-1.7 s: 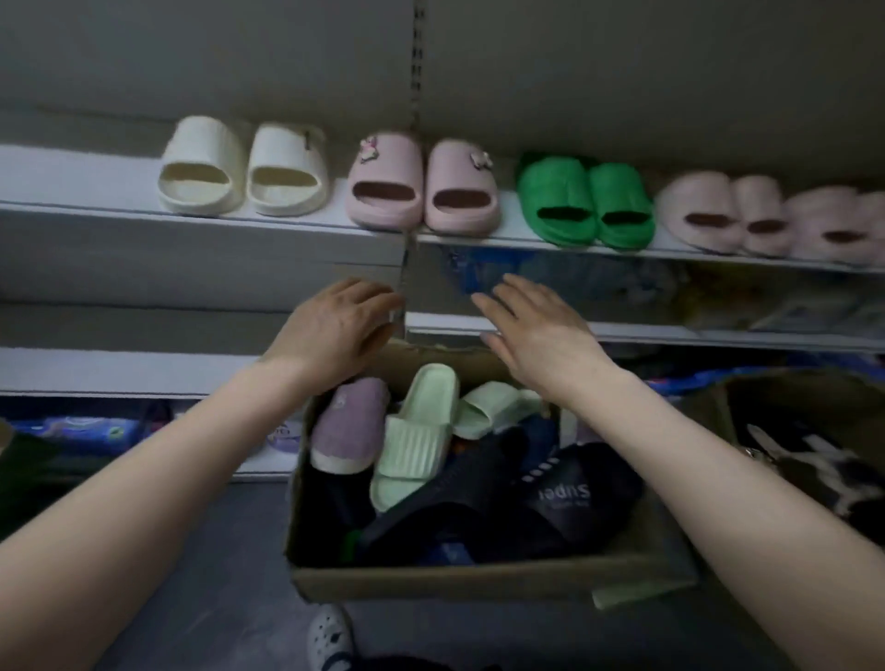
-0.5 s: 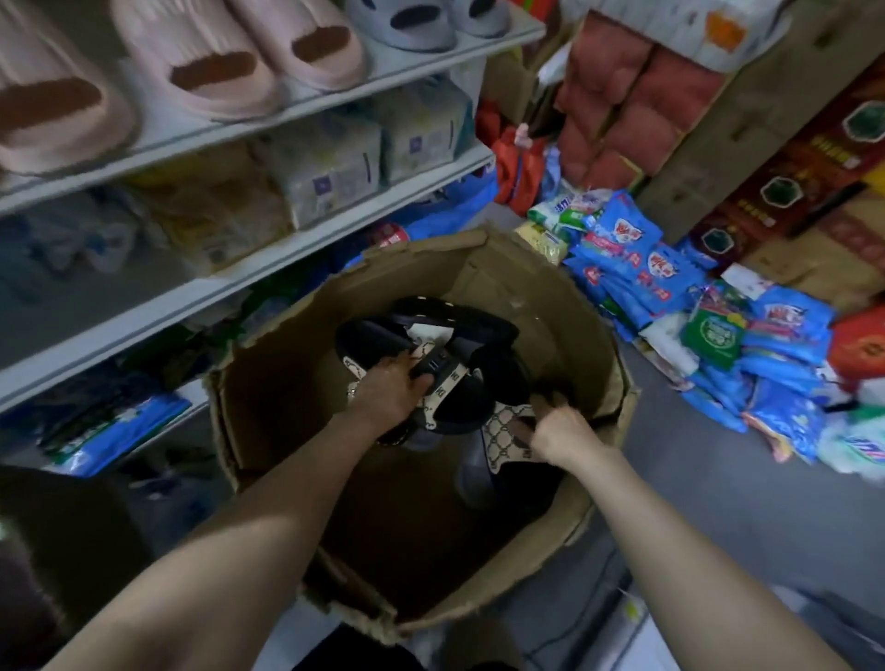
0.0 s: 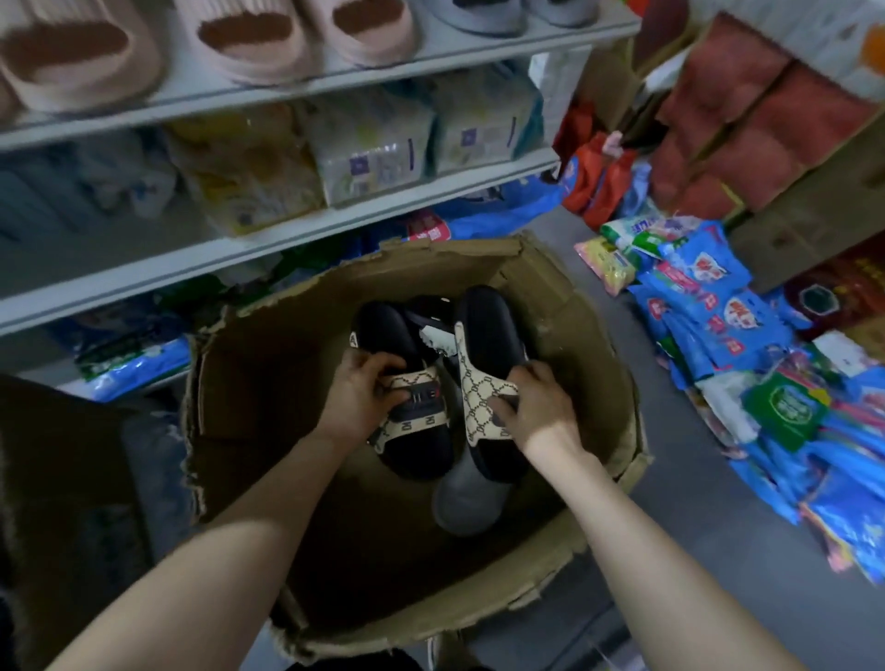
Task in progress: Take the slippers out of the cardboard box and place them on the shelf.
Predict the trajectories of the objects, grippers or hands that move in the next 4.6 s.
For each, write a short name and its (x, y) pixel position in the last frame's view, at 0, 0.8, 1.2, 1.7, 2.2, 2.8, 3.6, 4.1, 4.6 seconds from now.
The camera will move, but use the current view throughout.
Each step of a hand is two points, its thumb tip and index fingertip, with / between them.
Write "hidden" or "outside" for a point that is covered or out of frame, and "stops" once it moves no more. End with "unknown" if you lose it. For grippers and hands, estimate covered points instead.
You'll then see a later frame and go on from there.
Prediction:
black slide with beige SMILE strap: (405, 394) (402, 410) (311, 480) outside hidden hidden hidden hidden hidden
black slide with beige SMILE strap: (491, 383) (485, 387) (430, 412) outside hidden hidden hidden hidden hidden
left hand: (402, 397)/(398, 362) (393, 439)/(359, 379) (288, 548)/(236, 463) outside unknown
right hand: (492, 398)/(508, 386) (501, 391)/(516, 358) (464, 425)/(455, 375) outside unknown

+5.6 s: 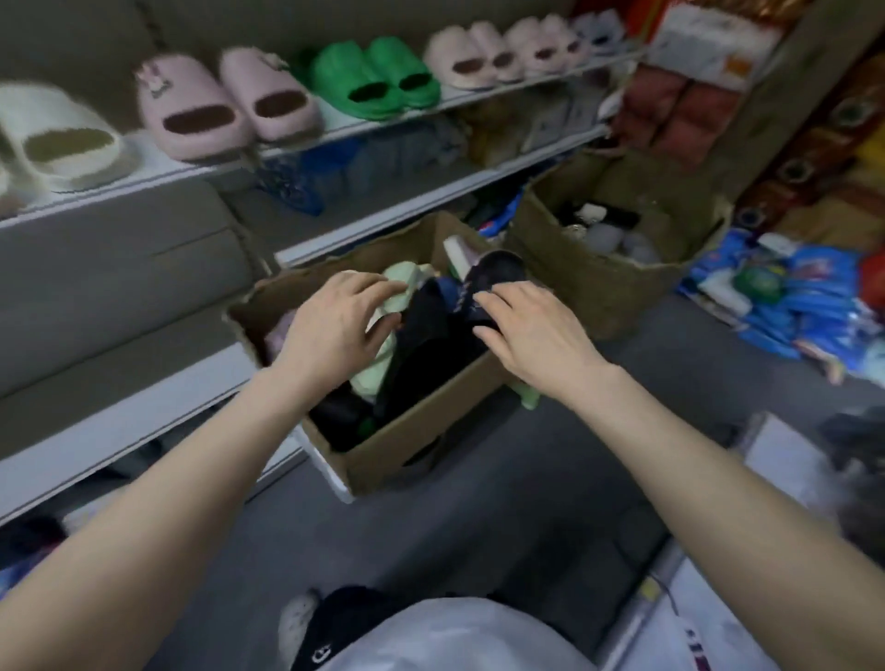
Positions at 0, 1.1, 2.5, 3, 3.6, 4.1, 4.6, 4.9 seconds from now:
black slide with white beaded strap: hidden (615, 188) (604, 218) (600, 219) (624, 198) (634, 199) (527, 274) (402, 324)
black slide with white beaded strap: (600, 214) (600, 214) (608, 223) (604, 215) (646, 182) (668, 171) (578, 210) (466, 243)
left hand: (395, 315)/(395, 291) (619, 214)/(617, 198) (614, 227)/(588, 219) (606, 223)/(575, 233) (625, 211)/(602, 201) (633, 219)/(608, 198) (528, 293)/(486, 278) (406, 348)/(359, 336)
right hand: (481, 328)/(486, 298) (677, 221)/(673, 208) (643, 238)/(636, 232) (614, 201)/(609, 217) (654, 176)/(639, 175) (665, 174)/(645, 168) (562, 216)/(545, 195) (456, 248)/(430, 225)

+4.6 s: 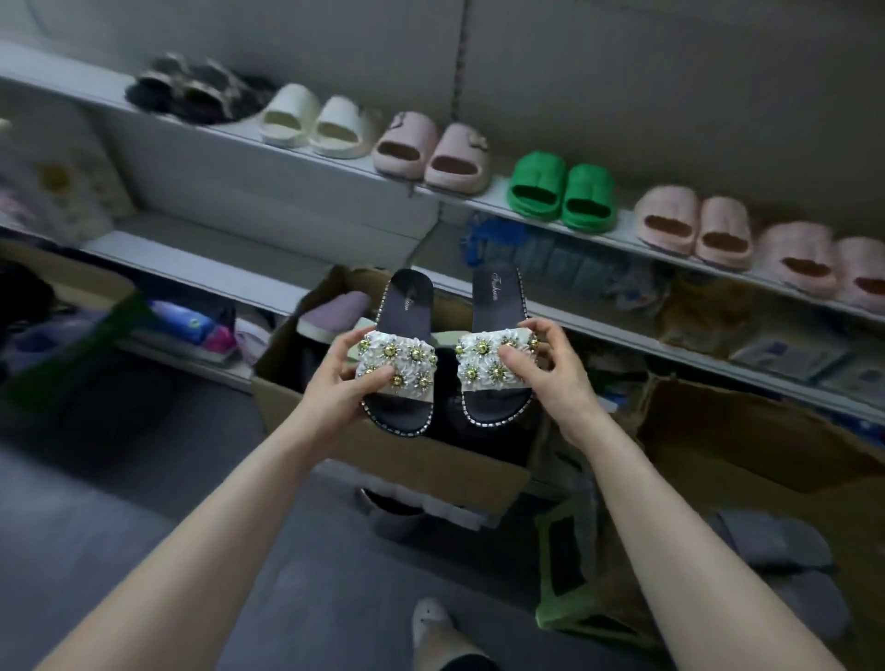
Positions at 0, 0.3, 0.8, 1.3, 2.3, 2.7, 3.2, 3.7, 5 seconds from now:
black slide with white beaded strap: (400, 354) (281, 295) (125, 206) outside (20, 44) (23, 31) (50, 33) (8, 21) hidden
black slide with white beaded strap: (496, 349) (377, 290) (220, 202) (45, 118) (74, 57) (65, 47) (75, 43) (47, 32) hidden
left hand: (395, 374)/(381, 333) (278, 316)/(265, 283) (124, 221)/(107, 196) outside (17, 40)/(20, 32) (36, 55)/(45, 33) (69, 69)/(67, 35) (39, 83)/(51, 70) (390, 439)/(415, 440)
right hand: (499, 351)/(516, 328) (377, 291)/(395, 270) (218, 201)/(241, 186) (38, 115)/(72, 104) (84, 46)/(108, 48) (79, 64)/(93, 45) (93, 62)/(105, 43) (78, 90)/(107, 92) (406, 556)/(439, 551)

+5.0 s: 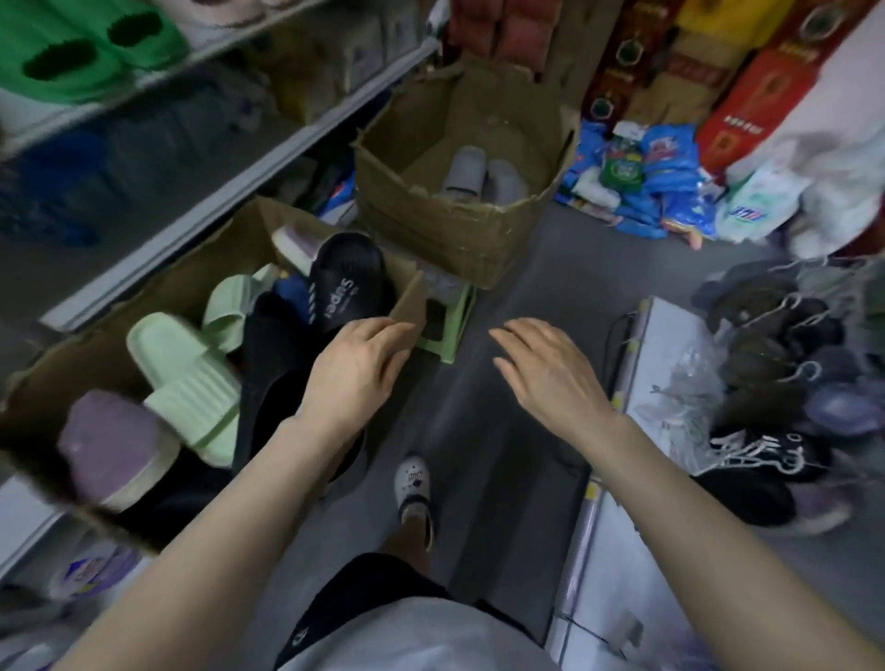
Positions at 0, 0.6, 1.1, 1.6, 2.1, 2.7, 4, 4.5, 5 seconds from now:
gray rubber slide: (465, 174) (465, 174) (473, 162) (442, 196) (442, 199) (451, 167) (244, 510) outside hidden
gray rubber slide: (506, 183) (506, 183) (509, 181) (477, 159) (469, 167) (486, 114) (297, 360) outside hidden
left hand: (402, 351)/(406, 329) (462, 156)/(464, 142) (472, 151)/(468, 137) (450, 175)/(445, 178) (454, 173)/(422, 181) (462, 138)/(425, 143) (289, 517)/(175, 579) outside unknown
right hand: (503, 357)/(503, 332) (528, 160)/(526, 146) (504, 171)/(501, 172) (487, 164)/(479, 160) (474, 168)/(477, 156) (495, 112)/(491, 93) (319, 334)/(261, 296) outside unknown

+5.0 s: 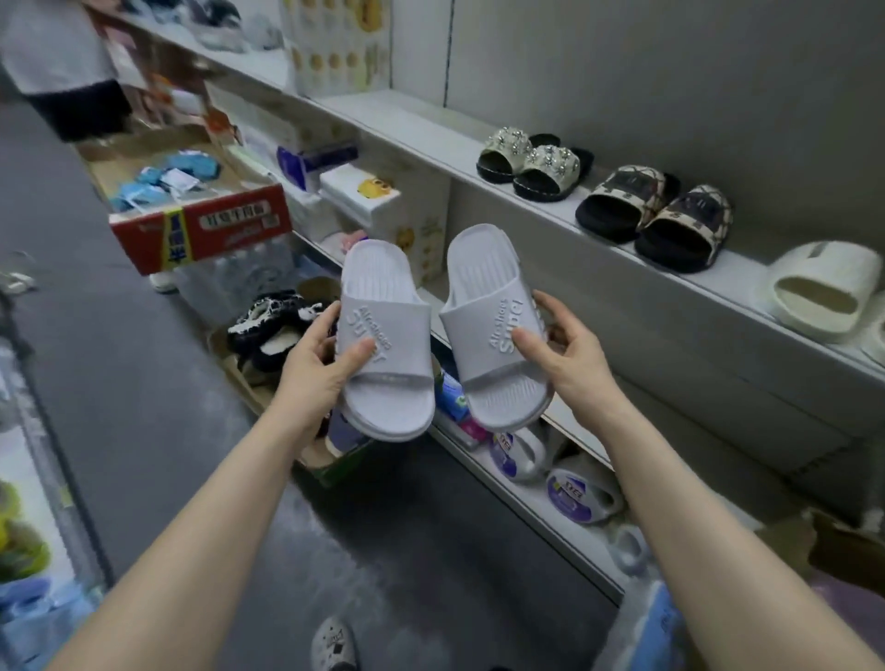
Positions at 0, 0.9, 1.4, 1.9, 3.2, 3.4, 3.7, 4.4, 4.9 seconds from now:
gray rubber slide: (384, 340) (327, 150) (390, 123) (415, 116) hidden hidden hidden hidden hidden
gray rubber slide: (495, 328) (429, 145) (422, 132) (442, 126) hidden hidden hidden hidden hidden
black plush slipper with white bunny: (288, 336) (288, 336) (288, 336) (288, 336) (288, 336) (306, 330) (313, 337) (325, 328) (336, 331)
black plush slipper with white cord and pink tag: (333, 350) (333, 350) (333, 350) (333, 350) (333, 350) (326, 355) (331, 359) (346, 331) (290, 301)
left hand: (373, 340)/(345, 299) (316, 136)/(311, 127) (382, 104)/(383, 102) (405, 127)/(417, 103) (276, 326)/(285, 320) (302, 316)/(294, 327) (308, 317)/(301, 328) (304, 325)/(324, 306) (271, 297)/(278, 288)
right hand: (513, 328)/(529, 293) (435, 130)/(458, 132) (419, 127)/(436, 106) (432, 126)/(454, 105) (306, 350)/(311, 329) (320, 356)/(322, 344) (340, 348)/(342, 343) (354, 319)/(375, 320) (332, 316)/(342, 300)

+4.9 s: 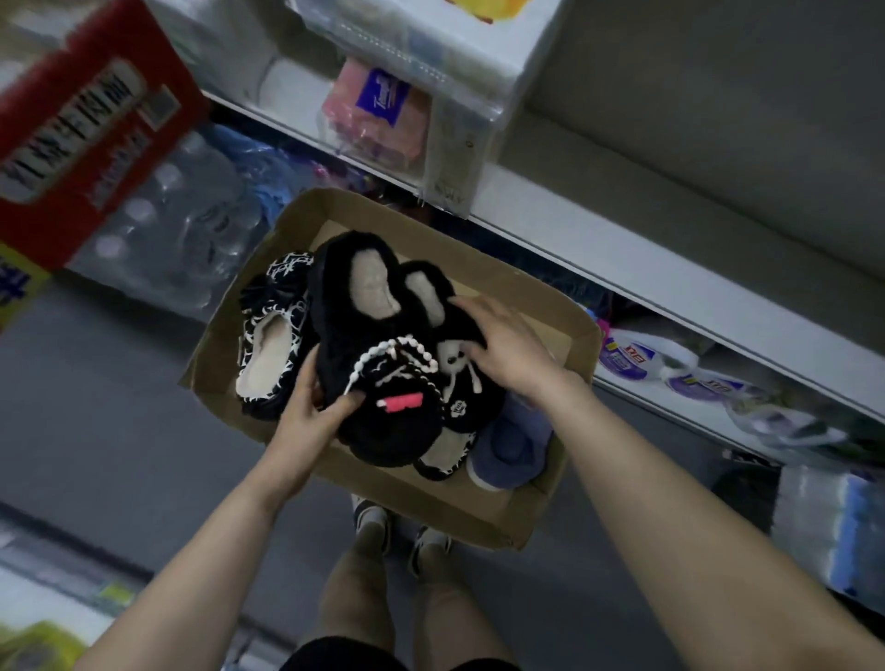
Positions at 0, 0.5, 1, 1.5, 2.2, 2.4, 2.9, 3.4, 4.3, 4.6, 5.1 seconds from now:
black plush slipper with white bunny: (449, 346) (508, 331) (623, 252) (610, 243) (614, 213) stops
black plush slipper with white cord and pink tag: (376, 353) (402, 340) (531, 234) (535, 213) (552, 187) stops
black-and-white patterned slipper with bow: (274, 336) (274, 336) (274, 336) (274, 336) (274, 336) (274, 336) (274, 336) (291, 324) (385, 351) (418, 369) (387, 388)
black-and-white patterned slipper with bow: (444, 454) (444, 454) (444, 454) (444, 454) (444, 454) (444, 454) (444, 454) (448, 395) (506, 310) (498, 334) (361, 291)
left hand: (368, 392)/(339, 335) (379, 361)/(359, 311) (519, 235)/(512, 204) (540, 252)/(522, 203) (528, 246)/(551, 198) (520, 249)/(536, 217) (340, 365)/(338, 336) (306, 298)/(293, 297) (356, 366)/(374, 352) (386, 351)/(422, 322) (320, 322)/(307, 290)
right hand: (461, 344)/(454, 298) (513, 359)/(523, 325) (630, 253)/(649, 240) (580, 276)/(628, 237) (580, 256)/(622, 219) (593, 268)/(619, 232) (468, 370)/(474, 329) (480, 380)/(490, 363) (547, 303)/(551, 310) (516, 321)/(551, 305) (444, 337)/(477, 308)

